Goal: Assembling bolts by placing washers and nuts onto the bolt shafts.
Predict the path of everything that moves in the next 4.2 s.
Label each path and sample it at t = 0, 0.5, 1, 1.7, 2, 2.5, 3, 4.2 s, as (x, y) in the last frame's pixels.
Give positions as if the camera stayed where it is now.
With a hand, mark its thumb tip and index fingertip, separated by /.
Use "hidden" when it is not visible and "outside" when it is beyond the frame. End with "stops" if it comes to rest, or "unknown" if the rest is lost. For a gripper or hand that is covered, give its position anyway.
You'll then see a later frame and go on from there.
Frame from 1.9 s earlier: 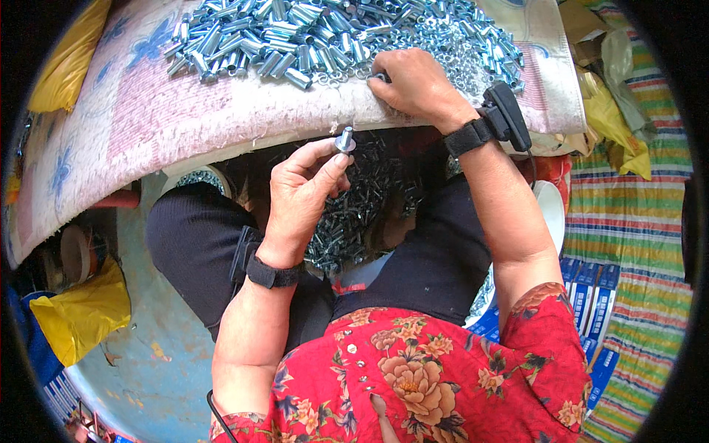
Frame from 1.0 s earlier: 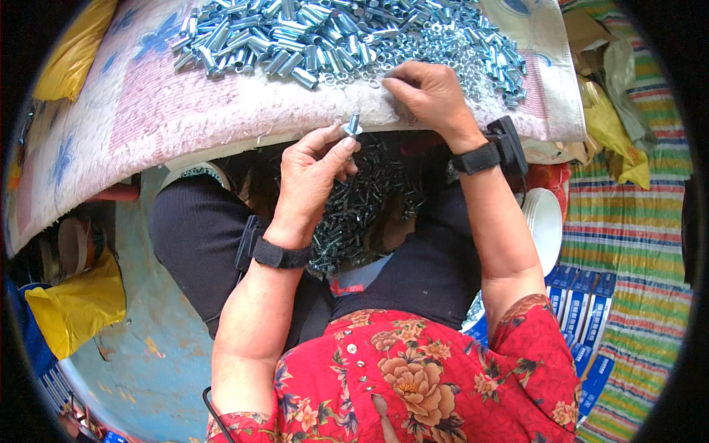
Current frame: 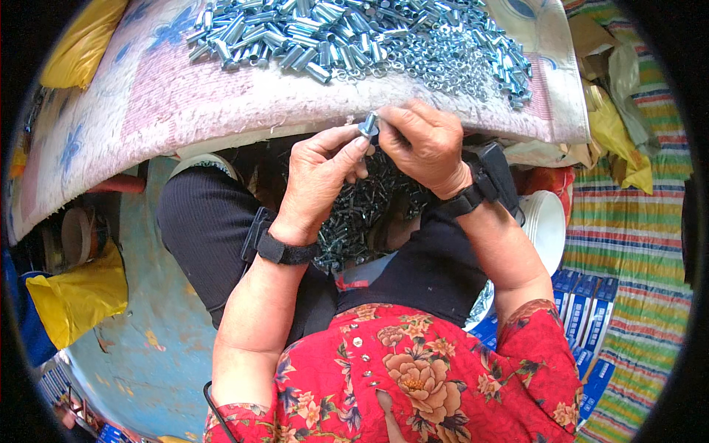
silver sleeved bolt with washer: (369, 126) (377, 136) (373, 133) (392, 151) (389, 180) (399, 192) (407, 208) (411, 244)
left hand: (364, 145)/(368, 132) (375, 156)/(374, 140) (364, 150)/(364, 135) (390, 166)/(388, 149) (378, 198)/(385, 192) (393, 209)/(392, 198) (406, 231)/(407, 220) (399, 251)/(399, 241)
right hand: (384, 123)/(385, 116) (391, 118)/(394, 116) (385, 114)/(377, 114) (411, 136)/(412, 130) (412, 170)/(400, 161) (415, 188)/(422, 187) (425, 193)/(438, 189) (424, 243)/(414, 232)

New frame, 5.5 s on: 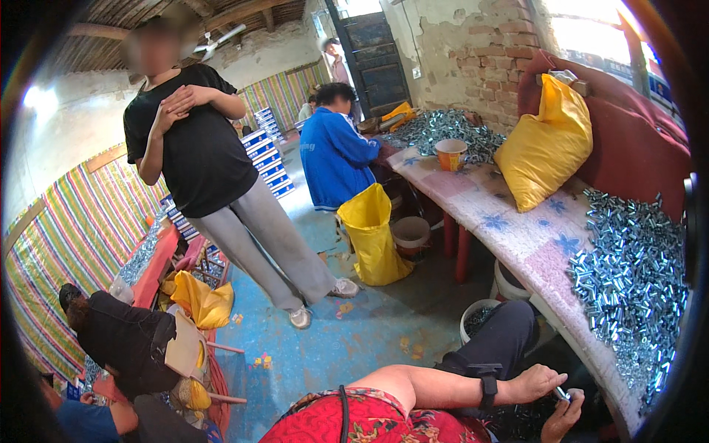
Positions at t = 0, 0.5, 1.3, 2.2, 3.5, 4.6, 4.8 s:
silver sleeved bolt with washer: (562, 394) (568, 408) hidden hidden hidden hidden hidden
silver metal sleeve: hidden hidden hidden hidden (557, 279) (561, 332) (567, 322)
silver expansion bolt: hidden hidden hidden hidden (567, 311) (563, 329) (568, 318)
left hand: (566, 376)/(548, 391) (564, 404)/(556, 396) (556, 414)/(551, 406) (562, 259)/(566, 254) (553, 277)/(559, 279) (563, 328)/(567, 329) (567, 317)/(572, 319)
right hand: (569, 393)/(573, 386) (579, 403)/(565, 410) (563, 410)/(555, 416) (545, 389)/(549, 394) (566, 321)/(569, 321) (617, 346)/(619, 341) (611, 336)/(616, 328)

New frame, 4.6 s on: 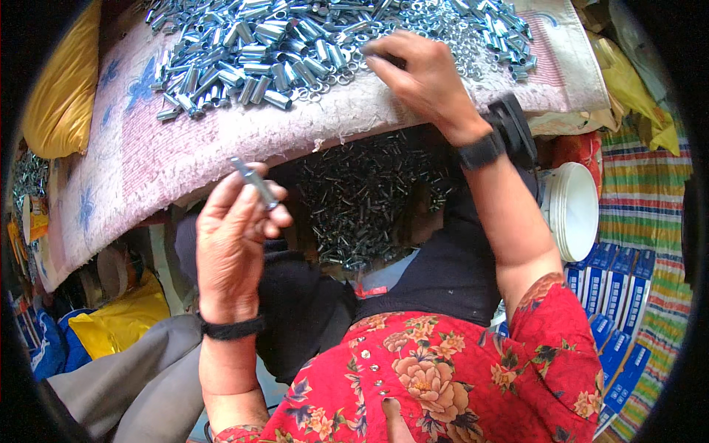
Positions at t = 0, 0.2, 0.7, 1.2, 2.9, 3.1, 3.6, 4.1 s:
silver metal sleeve: (258, 187) (244, 170) (333, 169) (328, 162) (333, 162) (328, 159) (329, 156) (338, 158)
silver expansion bolt: (253, 182) (237, 165) (329, 159) (327, 155) (334, 152) (328, 144) (329, 142) (338, 151)
left hand: (251, 186)/(261, 165) (232, 171)/(246, 148) (327, 169)/(339, 152) (330, 170)/(341, 156) (334, 174)/(339, 152) (323, 165)/(330, 145) (328, 165)/(333, 145) (339, 171)/(342, 149)
right hand: (372, 62)/(367, 51) (340, 56)/(335, 41) (369, 66)/(374, 63) (343, 87)/(348, 77) (356, 143)/(354, 129) (368, 60)/(359, 49) (369, 55)/(363, 43) (350, 156)/(340, 136)

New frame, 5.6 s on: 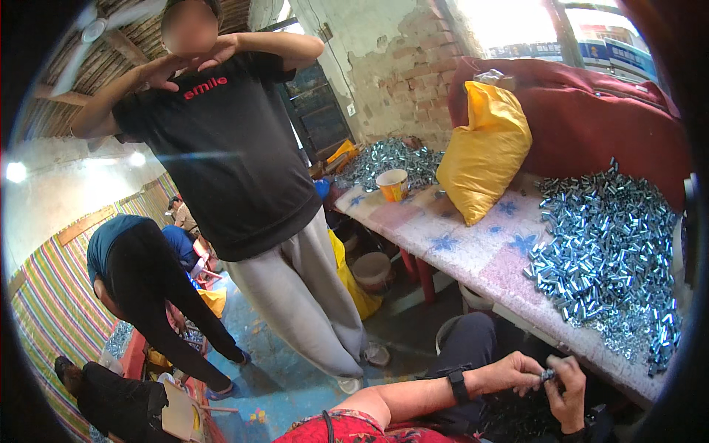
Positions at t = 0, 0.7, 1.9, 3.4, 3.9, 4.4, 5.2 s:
silver expansion bolt: (547, 375) (542, 391) hidden hidden hidden hidden hidden
silver metal sleeve: hidden hidden hidden (561, 316) (565, 339) (568, 360) (563, 349)
silver expansion bolt: hidden hidden hidden (584, 309) (570, 330) (575, 362) (568, 345)
left hand: (539, 379)/(544, 381) (534, 397)/(540, 387) (563, 321)/(561, 308) (558, 319)/(562, 306) (563, 344)/(570, 307) (561, 360)/(568, 353) (559, 351)/(564, 350)
right hand: (551, 382)/(551, 367) (548, 386)/(551, 396) (553, 395)/(557, 401) (582, 312)/(602, 298) (567, 337)/(573, 322) (570, 361)/(573, 358) (599, 329)/(605, 326)

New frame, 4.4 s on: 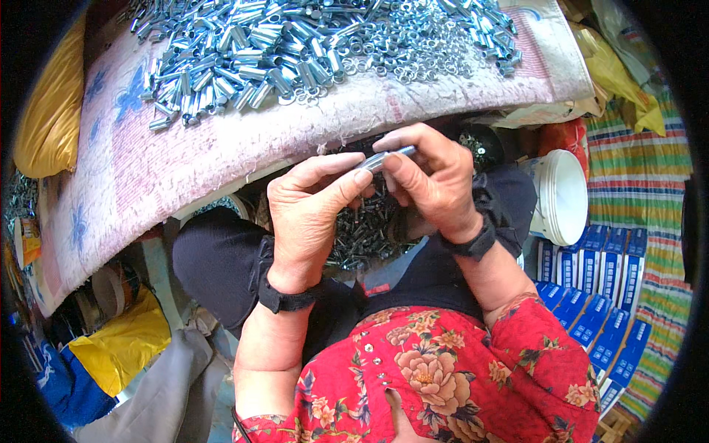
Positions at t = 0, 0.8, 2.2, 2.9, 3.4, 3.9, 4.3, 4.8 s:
silver metal sleeve: (371, 164) (340, 150) (349, 153) (339, 146) (347, 152) hidden hidden hidden
silver expansion bolt: (390, 157) (341, 138) (352, 142) (341, 133) (349, 141) (378, 148) (387, 135) (417, 150)
small silver hex nut: hidden hidden hidden (372, 77) (350, 133) (385, 137) (397, 120) (433, 131)
left hand: (361, 177)/(356, 152) (337, 164)/(341, 148) (351, 170)/(345, 146) (338, 158)/(340, 142) (348, 164)/(348, 150) (365, 165)/(362, 155) (370, 162)/(364, 148) (390, 177)/(388, 158)
right hand: (379, 166)/(377, 152) (364, 67)/(371, 57) (356, 151)/(355, 138) (373, 88)/(369, 73) (365, 142)/(355, 125) (391, 140)/(396, 128) (412, 117)/(402, 108) (450, 57)/(409, 46)

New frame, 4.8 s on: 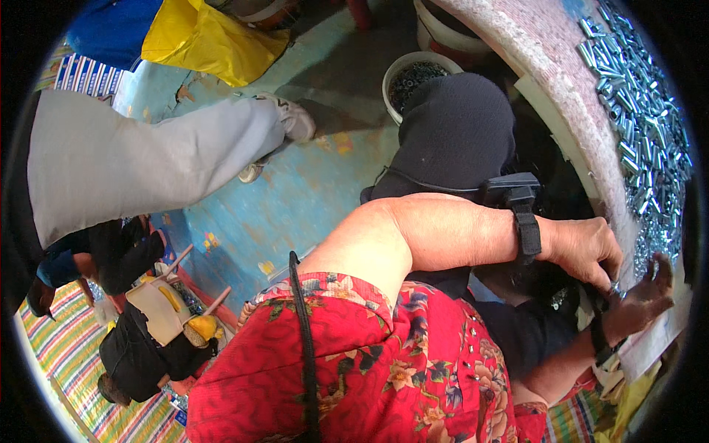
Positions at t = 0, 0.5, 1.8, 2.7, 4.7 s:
silver metal sleeve: hidden hidden (617, 107) (637, 201) (587, 244)
silver expansion bolt: hidden hidden hidden (646, 223) (591, 238)
left hand: (604, 284)/(609, 275) (603, 283)/(603, 278) (618, 111)/(621, 102) (627, 203)/(641, 194) (598, 231)/(596, 235)
right hand: (661, 296)/(659, 263) (613, 295)/(623, 274) (629, 135)/(628, 137) (642, 239)/(646, 233) (632, 222)/(638, 229)

